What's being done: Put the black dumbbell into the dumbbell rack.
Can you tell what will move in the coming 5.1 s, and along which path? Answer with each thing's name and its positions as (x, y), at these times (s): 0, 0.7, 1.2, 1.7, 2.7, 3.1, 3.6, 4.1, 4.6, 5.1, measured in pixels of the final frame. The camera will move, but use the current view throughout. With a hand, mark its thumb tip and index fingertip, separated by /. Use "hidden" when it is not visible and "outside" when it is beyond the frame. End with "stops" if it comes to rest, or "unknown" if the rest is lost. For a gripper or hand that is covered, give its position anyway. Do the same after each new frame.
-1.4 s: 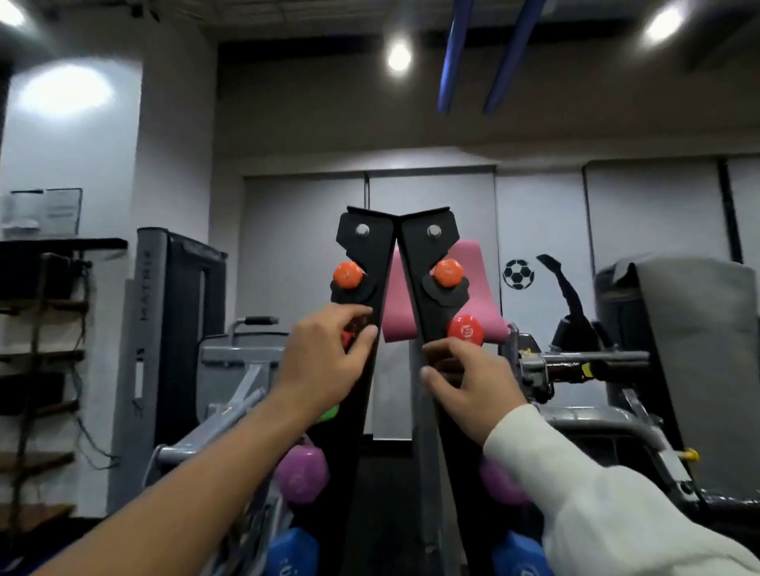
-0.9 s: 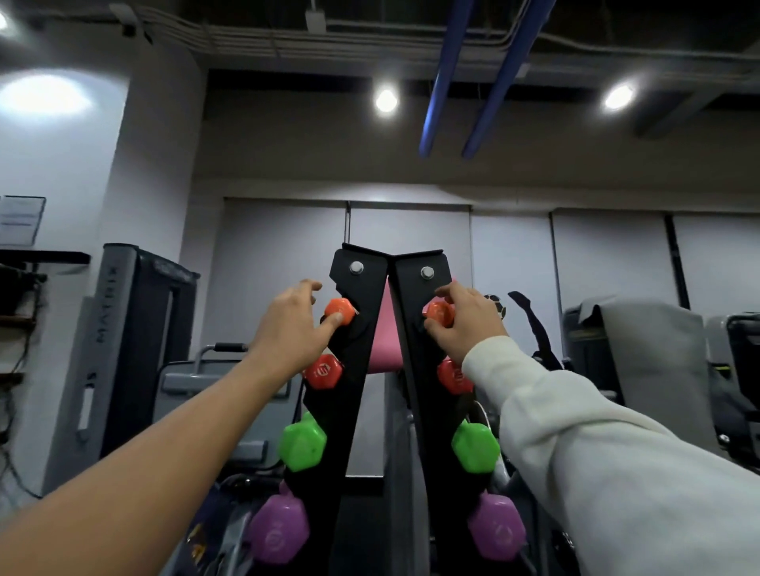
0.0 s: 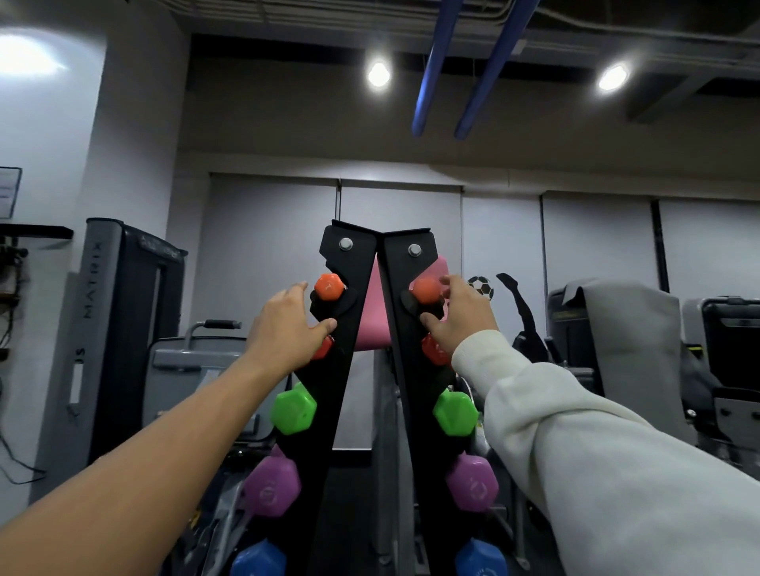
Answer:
left hand: (335, 319)/(300, 280) (321, 361)/(307, 322) (311, 420)/(285, 379) (309, 431)/(288, 383) (273, 514)/(248, 462) outside/(238, 543) outside outside outside outside
right hand: (425, 317)/(441, 285) (427, 362)/(439, 329) (434, 422)/(466, 382) (443, 441)/(459, 389) (454, 516)/(484, 459) outside/(483, 542) outside outside outside outside

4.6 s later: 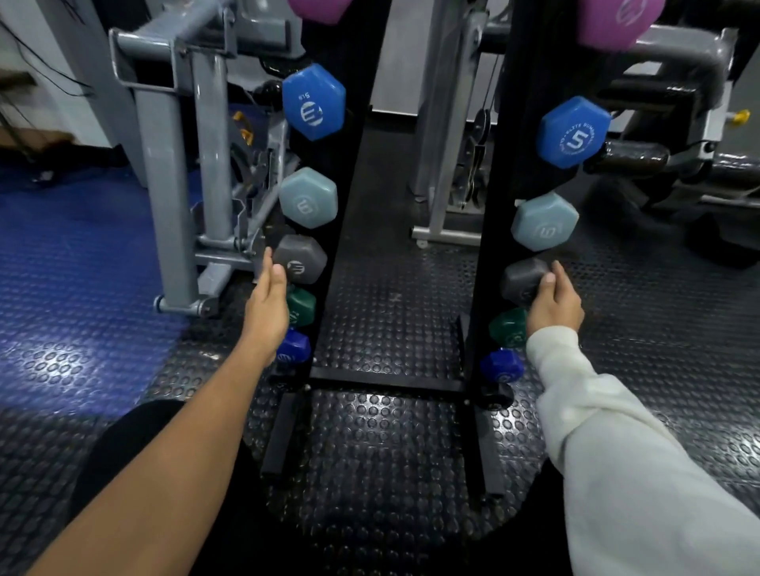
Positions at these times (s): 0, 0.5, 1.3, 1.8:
left hand: (279, 260)/(267, 242) (254, 268)/(268, 261) (259, 320)/(275, 340) (251, 348)/(256, 371)
right hand: (551, 276)/(555, 262) (554, 307)/(544, 307) (539, 336)/(524, 368) (530, 360)/(504, 376)

